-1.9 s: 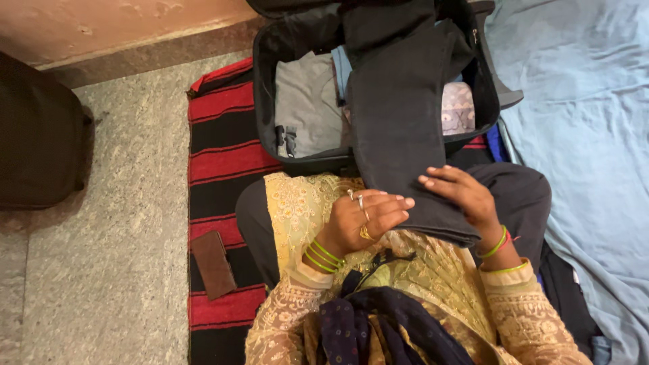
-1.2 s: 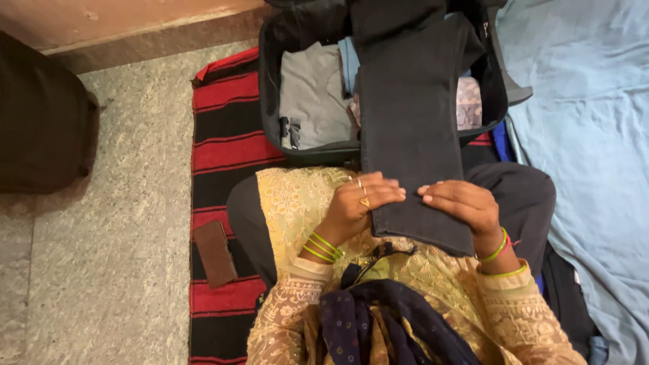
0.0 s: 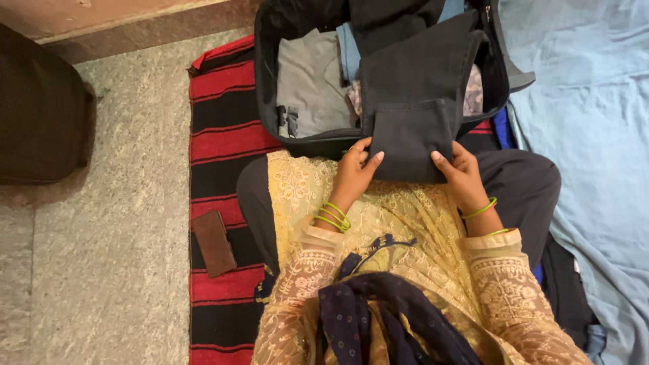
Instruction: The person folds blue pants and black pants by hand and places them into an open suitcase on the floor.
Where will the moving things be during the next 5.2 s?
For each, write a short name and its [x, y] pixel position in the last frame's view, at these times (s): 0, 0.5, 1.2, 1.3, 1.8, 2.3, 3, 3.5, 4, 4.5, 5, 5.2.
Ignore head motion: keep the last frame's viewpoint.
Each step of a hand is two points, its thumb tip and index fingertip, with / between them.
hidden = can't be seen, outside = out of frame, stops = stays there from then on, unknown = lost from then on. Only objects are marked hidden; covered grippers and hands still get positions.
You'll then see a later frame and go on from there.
black pants: [414, 86] [419, 87] [416, 91] [416, 91] [415, 88] [415, 88] [415, 91] [415, 100] [423, 104] [430, 108] stops
left hand: [382, 155]/[375, 139] [383, 162]/[371, 152] [380, 160]/[370, 157] [380, 160]/[372, 155] [382, 164]/[372, 164] [381, 162]/[365, 158] [374, 162]/[379, 160] [381, 152]/[374, 143] [382, 152]/[405, 159] [392, 163]/[416, 170] stops
right hand: [435, 154]/[431, 145] [439, 160]/[439, 162] [443, 153]/[456, 144] [438, 143]/[445, 132] [408, 128]/[413, 121] [452, 122]/[480, 118] [438, 164]/[448, 140] [439, 172]/[452, 146] [446, 168]/[449, 147] [423, 175]/[424, 155] [428, 175]/[436, 163] [428, 170]/[438, 156]

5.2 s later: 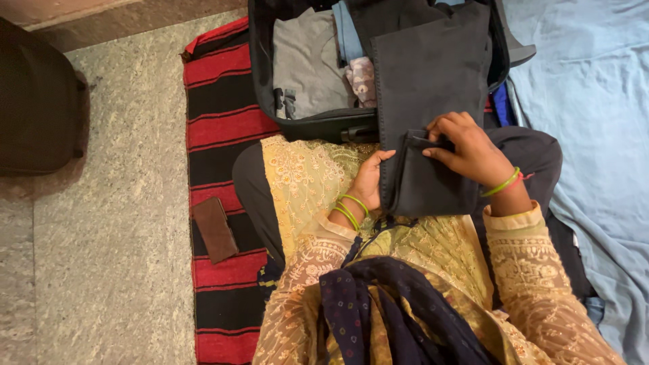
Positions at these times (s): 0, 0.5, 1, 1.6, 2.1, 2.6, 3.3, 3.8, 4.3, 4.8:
black pants: [430, 91] [431, 92] [426, 95] [429, 96] [437, 85] [443, 99] [441, 90] stops
left hand: [390, 151]/[414, 159] [399, 152]/[418, 155] [387, 146]/[408, 153] [361, 149]/[391, 121] [412, 173]/[410, 172] [441, 222]/[432, 216] [434, 181]/[428, 173] [421, 163]/[419, 157] [428, 165]/[446, 165] [422, 163]/[445, 163]
right hand: [426, 153]/[436, 138] [415, 153]/[412, 134] [460, 161]/[472, 128] [454, 154]/[448, 144] [482, 152]/[483, 147] [519, 194]/[511, 179] [494, 165]/[495, 117] [492, 155]/[492, 117] [464, 154]/[480, 106] [442, 204]/[427, 152]

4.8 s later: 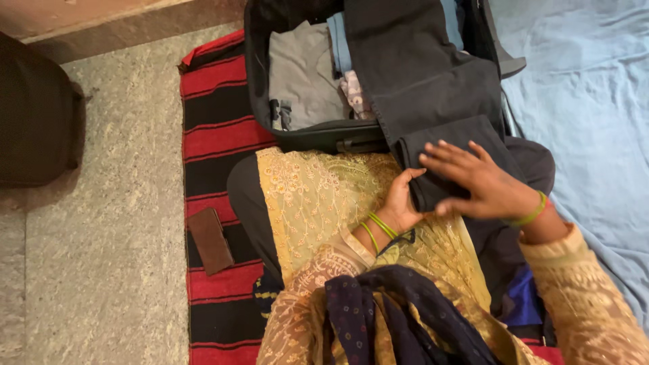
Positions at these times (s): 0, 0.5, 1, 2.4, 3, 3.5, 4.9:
black pants: [434, 96] [433, 94] [431, 93] [402, 80] [402, 82] [408, 82] [381, 103]
left hand: [418, 168]/[440, 169] [393, 163]/[416, 132] [402, 151]/[431, 144] [377, 152]/[362, 125] [375, 144]/[352, 131] [377, 145]/[360, 131] [341, 147]/[361, 128]
right hand: [438, 207]/[423, 157] [486, 186]/[439, 159] [523, 151]/[527, 99] [452, 154]/[459, 122] [447, 143]/[469, 105] [404, 158]/[383, 133] [415, 56]/[425, 37]

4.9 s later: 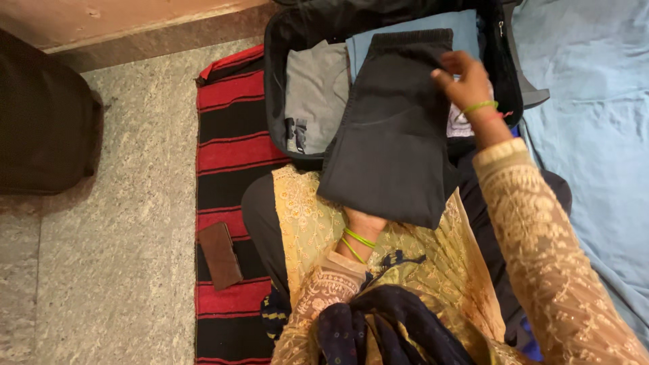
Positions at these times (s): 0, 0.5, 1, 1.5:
black pants: [393, 127] [394, 119] [412, 105] [465, 125]
left hand: [350, 168]/[371, 150] [323, 194]/[352, 167] [354, 182]/[350, 164] [375, 146]/[368, 124]
right hand: [431, 79]/[442, 60] [430, 56]/[446, 50] [499, 21]/[500, 15] [601, 128]/[590, 110]

